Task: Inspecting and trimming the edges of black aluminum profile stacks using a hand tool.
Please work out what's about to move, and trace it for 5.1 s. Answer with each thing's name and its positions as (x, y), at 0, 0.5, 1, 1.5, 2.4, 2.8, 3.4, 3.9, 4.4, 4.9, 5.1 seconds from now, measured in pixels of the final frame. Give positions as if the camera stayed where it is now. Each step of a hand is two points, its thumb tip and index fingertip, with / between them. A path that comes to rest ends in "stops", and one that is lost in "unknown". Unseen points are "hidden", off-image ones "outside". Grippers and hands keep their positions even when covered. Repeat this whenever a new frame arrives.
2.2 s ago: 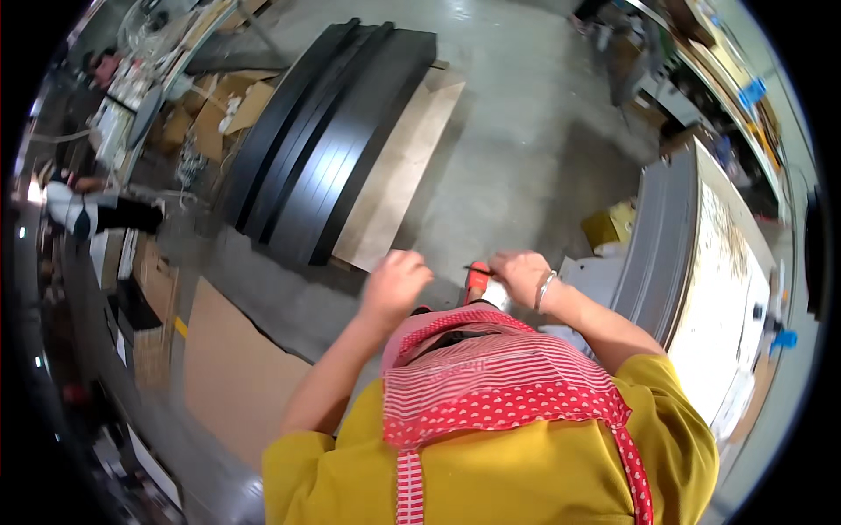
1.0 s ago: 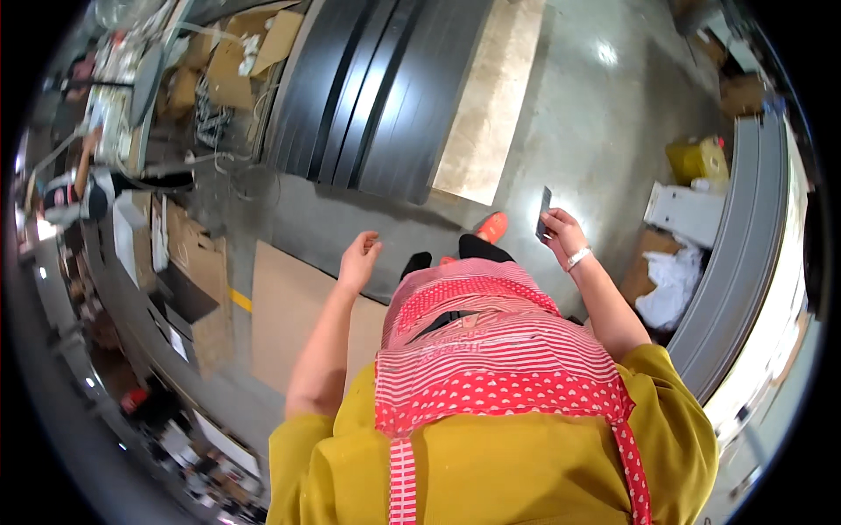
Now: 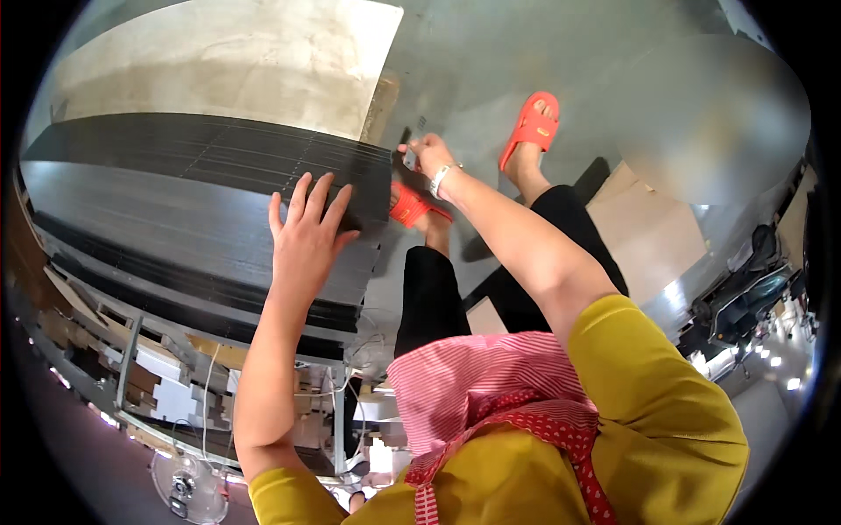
flat metal scraper blade: (411, 152) (397, 145) (409, 120) (427, 98) (453, 126) (463, 96) (499, 111) stops
bundle of long black profiles: (210, 160) (224, 176) (244, 156) (245, 134) (254, 123) (290, 121) (258, 133) (246, 123) (257, 125) stops
left hand: (347, 236)/(345, 191) (347, 242)/(340, 193) (356, 213)/(349, 160) (356, 181)/(351, 122) (341, 182)/(371, 118) (311, 206)/(335, 184) (326, 151)/(340, 120) (369, 131)/(362, 105) (353, 130)/(362, 106) (363, 135)/(375, 106) (351, 142)/(370, 119)
right hand: (409, 143)/(409, 148) (392, 146)/(396, 155) (406, 116)/(408, 123) (411, 99)/(414, 105) (426, 127)/(428, 125) (450, 113)/(444, 101) (325, 130)/(300, 111) (346, 90)/(334, 88) (363, 83)/(354, 77) (362, 94)/(367, 91) (397, 91)/(382, 85)

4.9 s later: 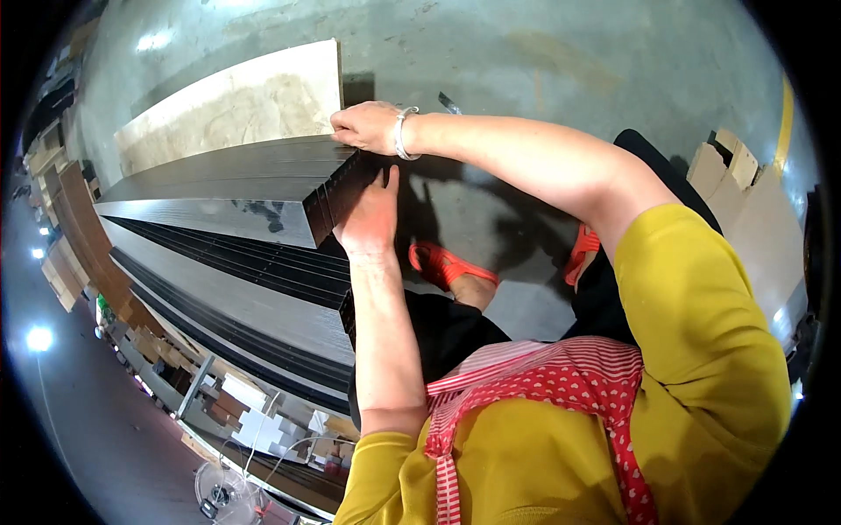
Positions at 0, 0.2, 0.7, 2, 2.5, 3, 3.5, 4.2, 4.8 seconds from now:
left hand: (331, 178)/(352, 144) (334, 187)/(361, 159) (326, 184)/(358, 149) (327, 195)/(352, 161) (333, 194)/(358, 161) (323, 203)/(342, 171) (387, 165)/(367, 158) (384, 167)/(375, 172) (367, 187)/(357, 199)
right hand: (335, 135)/(347, 130) (377, 122)/(365, 119) (377, 151)/(356, 139) (379, 161)/(372, 134) (380, 156)/(371, 131) (393, 118)/(368, 112) (381, 156)/(346, 132) (384, 152)/(361, 135) (369, 173)/(336, 148)

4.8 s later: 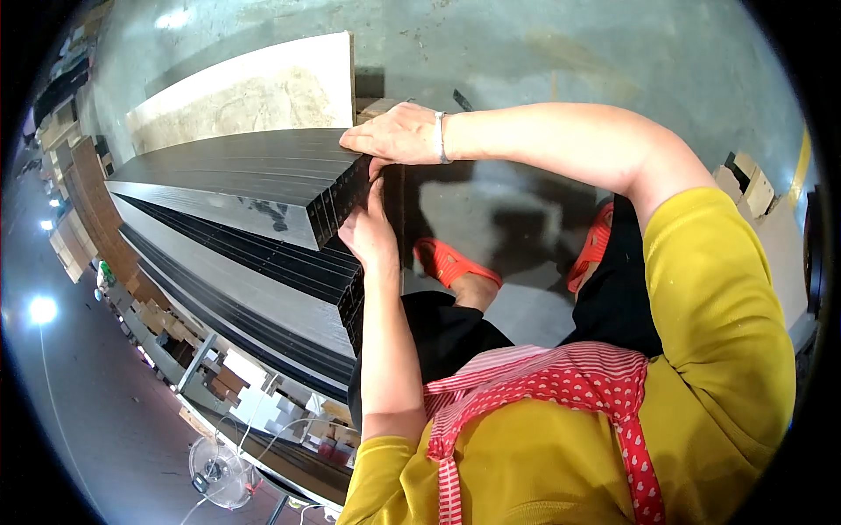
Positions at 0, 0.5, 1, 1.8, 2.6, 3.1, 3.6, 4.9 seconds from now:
bundle of long black profiles: (239, 173) (235, 181) (231, 179) (227, 183) (223, 188) (221, 185) (220, 182) (223, 200)
left hand: (375, 182)/(365, 193) (362, 204)/(353, 204) (348, 210)/(345, 210) (344, 206)/(315, 202) (325, 220)/(313, 201) (280, 239)/(299, 202) (286, 228)/(299, 197) (318, 222)/(313, 182)
right hand: (377, 170)/(345, 143) (362, 194)/(322, 144) (337, 199)/(316, 170) (349, 205)/(298, 176) (331, 212)/(300, 178) (334, 215)/(304, 178) (337, 214)/(302, 180) (399, 178)/(385, 124)

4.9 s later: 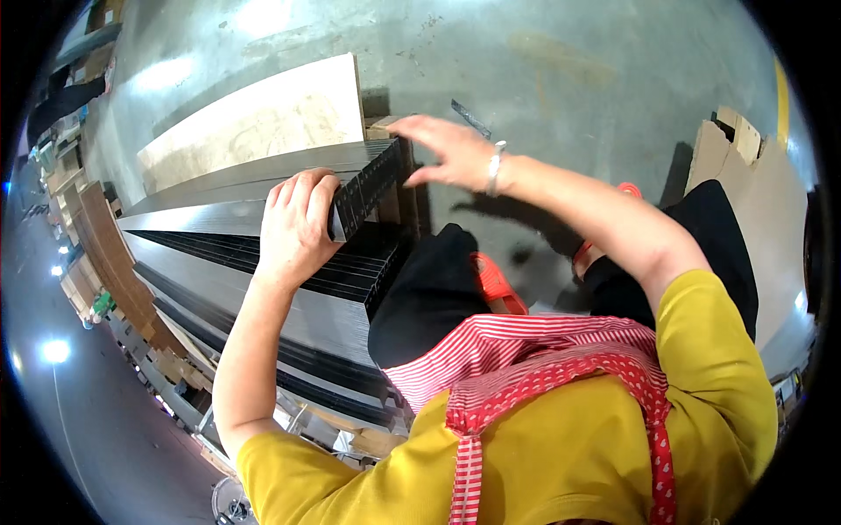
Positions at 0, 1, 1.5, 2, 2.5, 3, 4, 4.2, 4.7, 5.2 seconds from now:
flat metal scraper blade: (470, 118) (470, 118) (470, 118) (470, 118) (470, 118) (473, 110) (404, 136) (405, 133) (434, 129) (468, 123)
bundle of long black profiles: (250, 194) (248, 193) (254, 183) (254, 181) (266, 178) (267, 177) (248, 181) (249, 176) (258, 175) (266, 179)
left hand: (341, 222)/(336, 177) (339, 223)/(338, 169) (335, 226)/(347, 172) (344, 240)/(314, 164) (310, 209)/(294, 172) (314, 208)/(297, 172) (289, 185)/(297, 178) (289, 185)/(297, 178) (259, 205)/(245, 188) (393, 187)/(388, 188)
right hand: (413, 178)/(396, 129) (387, 205)/(374, 140) (375, 212)/(352, 162) (439, 148)/(437, 115) (477, 123)/(476, 112) (491, 116)/(485, 109) (408, 140)/(415, 138) (405, 143)/(412, 141) (435, 136)/(441, 134) (394, 170)/(373, 143)

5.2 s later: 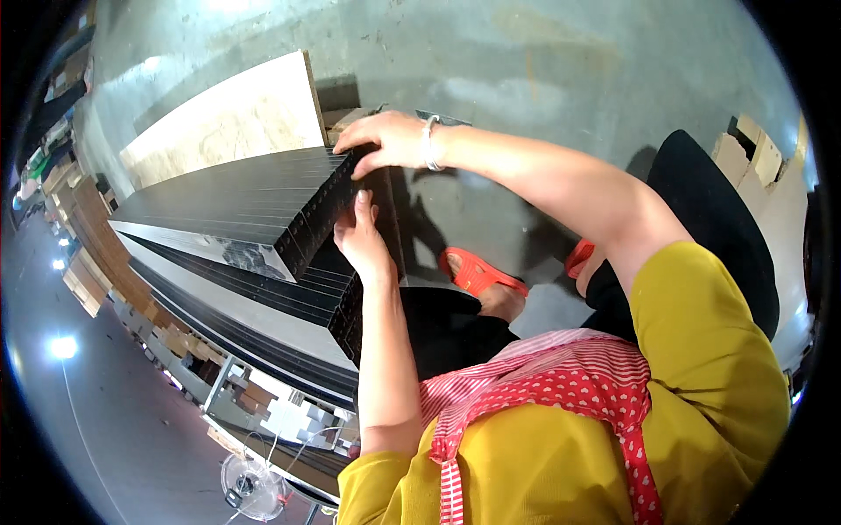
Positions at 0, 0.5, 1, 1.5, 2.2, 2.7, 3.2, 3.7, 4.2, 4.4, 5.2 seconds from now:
flat metal scraper blade: (443, 119) (443, 119) (443, 119) (443, 119) (443, 119) (441, 120) (399, 122) (354, 155) (338, 156) (292, 202) (290, 251)
bundle of long black profiles: (222, 207) (228, 197) (227, 196) (225, 199) (221, 196) (220, 203) (219, 209) (216, 210) (212, 211) (211, 218) (205, 219)
left hand: (360, 193)/(359, 190) (359, 188)/(357, 199) (359, 184)/(357, 190) (364, 184)/(361, 186) (243, 319)/(249, 307) (213, 230)/(220, 209) (209, 223)/(212, 196) (227, 211)/(230, 177) (230, 208)/(220, 171) (230, 208)/(214, 173) (233, 207)/(206, 172)
right hand: (361, 175)/(338, 144) (358, 167)/(343, 148) (360, 166)/(340, 145) (359, 165)/(340, 150) (464, 109)/(458, 100) (457, 118)/(453, 113) (411, 123)/(415, 119) (366, 160)/(372, 149) (354, 160)/(359, 150) (331, 189)/(337, 179) (309, 219)/(319, 208)

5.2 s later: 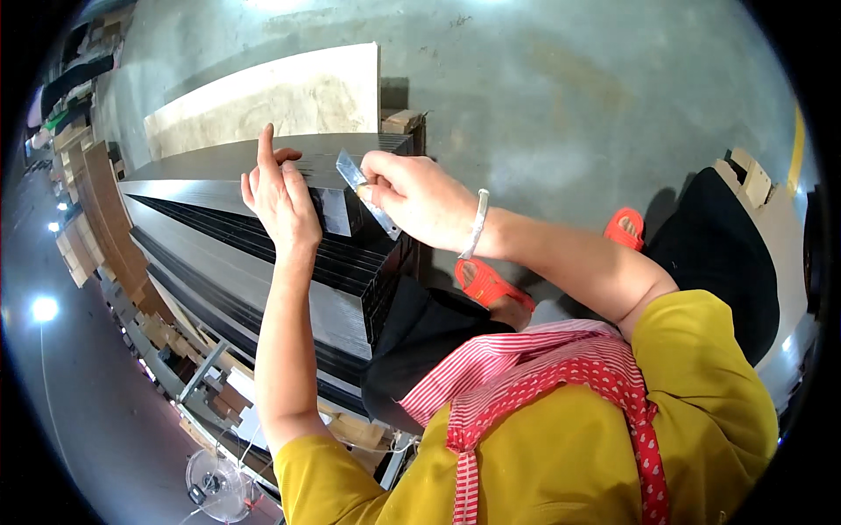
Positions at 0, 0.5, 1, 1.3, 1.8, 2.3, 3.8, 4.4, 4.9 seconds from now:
flat metal scraper blade: (367, 193) (399, 162) (341, 182) (351, 173) (410, 138) (378, 148) (378, 153) (326, 223) (432, 130)
bundle of long black profiles: (256, 171) (264, 167) (266, 170) (272, 165) (276, 159) stops
right hand: (368, 184)/(377, 179) (390, 161)/(403, 160) (368, 177)/(380, 173) (377, 176)/(390, 171) (406, 150)/(415, 150) (393, 152)/(401, 151) (396, 160)/(404, 158) (369, 205)/(374, 199) (427, 136)/(437, 138)

